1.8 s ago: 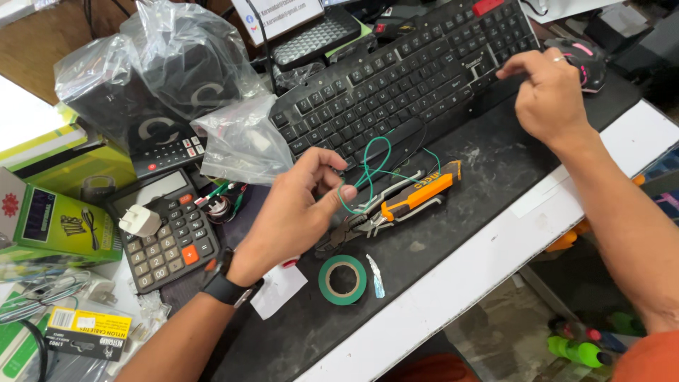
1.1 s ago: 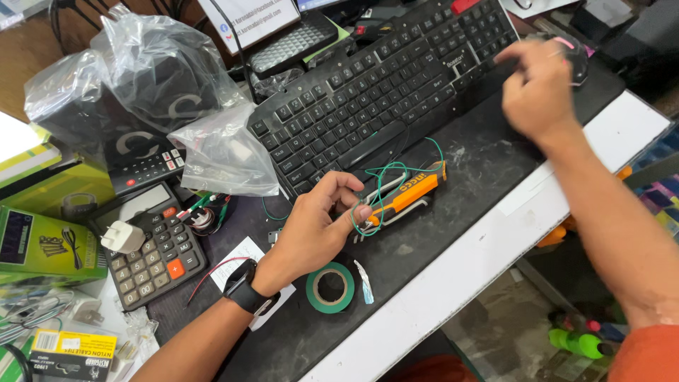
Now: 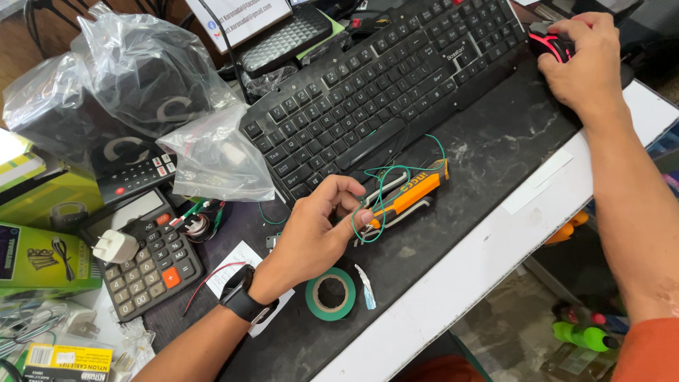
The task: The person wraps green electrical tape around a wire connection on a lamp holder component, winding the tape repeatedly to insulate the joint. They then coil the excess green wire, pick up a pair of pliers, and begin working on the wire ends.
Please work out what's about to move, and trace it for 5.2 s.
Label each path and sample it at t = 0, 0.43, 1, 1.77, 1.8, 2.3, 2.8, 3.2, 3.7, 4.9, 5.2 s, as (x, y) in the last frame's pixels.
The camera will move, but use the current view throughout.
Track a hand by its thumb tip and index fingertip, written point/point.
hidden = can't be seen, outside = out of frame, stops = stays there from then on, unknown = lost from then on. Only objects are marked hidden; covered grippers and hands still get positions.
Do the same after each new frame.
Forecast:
right hand: (550, 58)/(555, 38) (555, 59)/(558, 37) (559, 59)/(559, 37) (561, 59)/(559, 37) (560, 59)/(559, 37) (559, 59)/(560, 38) (561, 60)/(560, 37) (562, 61)/(560, 36) (560, 61)/(560, 37) (556, 55)/(551, 36) (495, 81)/(482, 76)

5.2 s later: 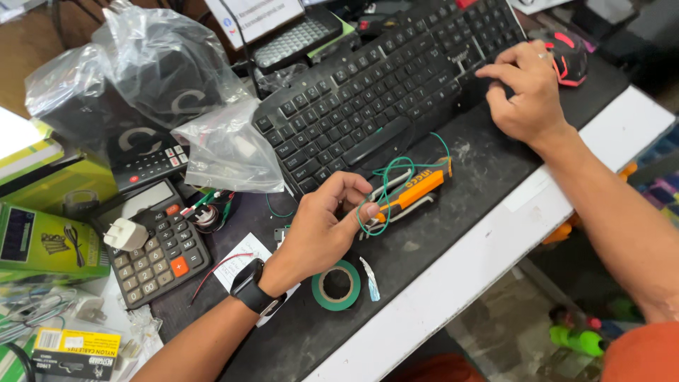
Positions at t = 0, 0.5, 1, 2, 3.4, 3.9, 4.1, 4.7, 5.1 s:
green wire with push-button switch: (384, 195) (384, 195) (384, 195) (354, 164) (372, 176) (377, 176) (378, 175) (375, 190) (358, 180)
left hand: (375, 207)/(367, 192) (376, 206)/(367, 190) (376, 207)/(369, 191) (352, 177)/(360, 171) (359, 188)/(355, 175) (361, 190)/(364, 186) (361, 189)/(361, 187) (359, 193)/(361, 197) (346, 180)/(351, 187)
right hand: (496, 86)/(484, 81) (501, 84)/(486, 72) (499, 81)/(486, 74) (376, 117)/(367, 112) (400, 162)/(409, 176) (436, 133)/(415, 172) (415, 141)/(389, 142) (402, 178)/(392, 174) (380, 203)/(370, 194)

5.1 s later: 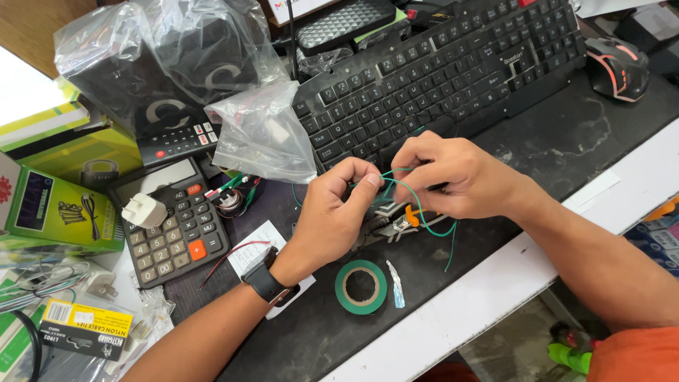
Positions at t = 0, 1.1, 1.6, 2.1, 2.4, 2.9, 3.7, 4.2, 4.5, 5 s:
green wire with push-button switch: (386, 178) (403, 192) (399, 179) (363, 176) (284, 191) (202, 224) (247, 227) (259, 211) (251, 207) (233, 204)
left hand: (374, 177)/(378, 185) (392, 198)/(393, 190) (389, 193)/(391, 189) (350, 183)/(360, 204) (269, 196)/(279, 208) (171, 260)/(169, 250) (232, 255)/(215, 260) (245, 223)/(244, 217) (245, 221)/(242, 218) (237, 215)/(245, 235)
right hand: (407, 205)/(398, 194) (417, 196)/(417, 197) (420, 179)/(417, 182) (376, 191)/(384, 180) (302, 204)/(309, 197) (232, 182)/(197, 194) (266, 228)/(266, 218) (261, 174)/(247, 175) (272, 154)/(239, 97) (271, 229)/(248, 224)

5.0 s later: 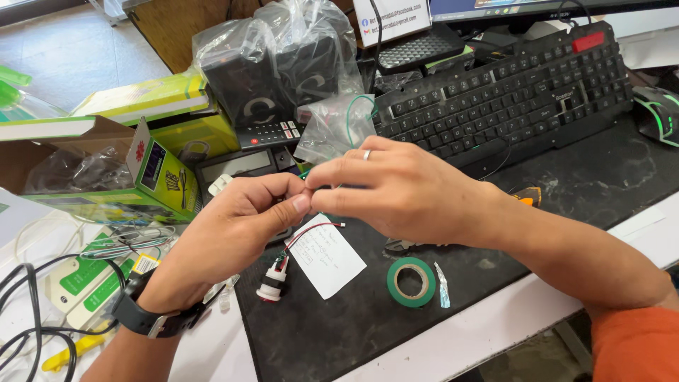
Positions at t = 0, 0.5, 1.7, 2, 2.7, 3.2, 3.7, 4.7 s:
green wire with push-button switch: (306, 191) (319, 197) (311, 181) (316, 183) (319, 176) (310, 174) (312, 170) (325, 203)
left hand: (305, 201)/(307, 221) (307, 192)/(311, 202) (300, 184)/(311, 197) (305, 184)/(315, 188) (311, 186)/(317, 185) (294, 175)/(299, 181) (299, 180)/(304, 181) (321, 209)/(318, 200)
right hand: (336, 216)/(322, 207) (329, 192)/(320, 182) (348, 196)/(326, 180) (351, 188)/(331, 184) (327, 166)/(326, 152) (353, 185)/(331, 176) (345, 161)/(323, 146) (341, 202)/(336, 201)

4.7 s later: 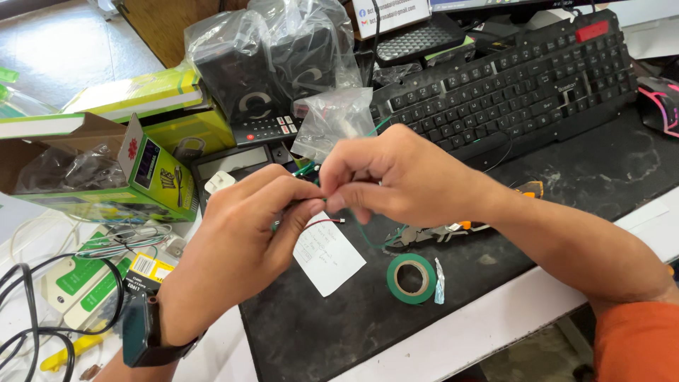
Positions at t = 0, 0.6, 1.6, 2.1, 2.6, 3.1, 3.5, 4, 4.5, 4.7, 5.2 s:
green wire with push-button switch: (324, 199) (303, 184) (309, 177) (312, 183) (301, 188) (310, 184) (314, 197) (315, 206) (311, 169) (312, 167) (318, 187)
left hand: (319, 206)/(317, 197) (298, 191)/(300, 199) (295, 182)/(290, 177) (307, 188)/(303, 193) (304, 180)/(297, 182) (303, 184)/(300, 185) (308, 198)/(306, 197) (312, 201)/(313, 204) (298, 177)/(302, 173) (299, 176)/(298, 171) (315, 190)/(313, 183)
right hand: (340, 199)/(335, 197) (333, 224)/(306, 192) (352, 179)/(328, 162) (327, 202)/(330, 187) (332, 191)/(308, 174) (343, 201)/(331, 196) (342, 210)/(332, 207) (335, 243)/(344, 219) (324, 186)/(303, 150) (330, 168)/(318, 146) (326, 197)/(323, 189)

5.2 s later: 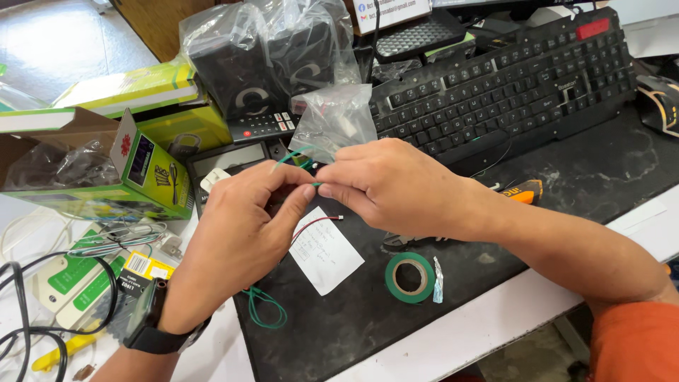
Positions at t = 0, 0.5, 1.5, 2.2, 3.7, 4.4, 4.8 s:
green wire with push-button switch: (316, 185) (323, 204) (299, 191) (304, 196) (322, 190) (330, 212) (327, 180)
left hand: (313, 188)/(311, 181) (310, 214)/(316, 210) (293, 186)/(292, 191) (296, 186)/(298, 195) (316, 202)/(309, 203) (319, 218)/(323, 210) (316, 193)/(314, 185)
right hand: (324, 195)/(321, 187) (343, 189)/(333, 189) (326, 215)/(298, 189) (332, 211)/(316, 209) (363, 198)/(351, 189) (382, 222)/(365, 213) (376, 160)/(349, 159)

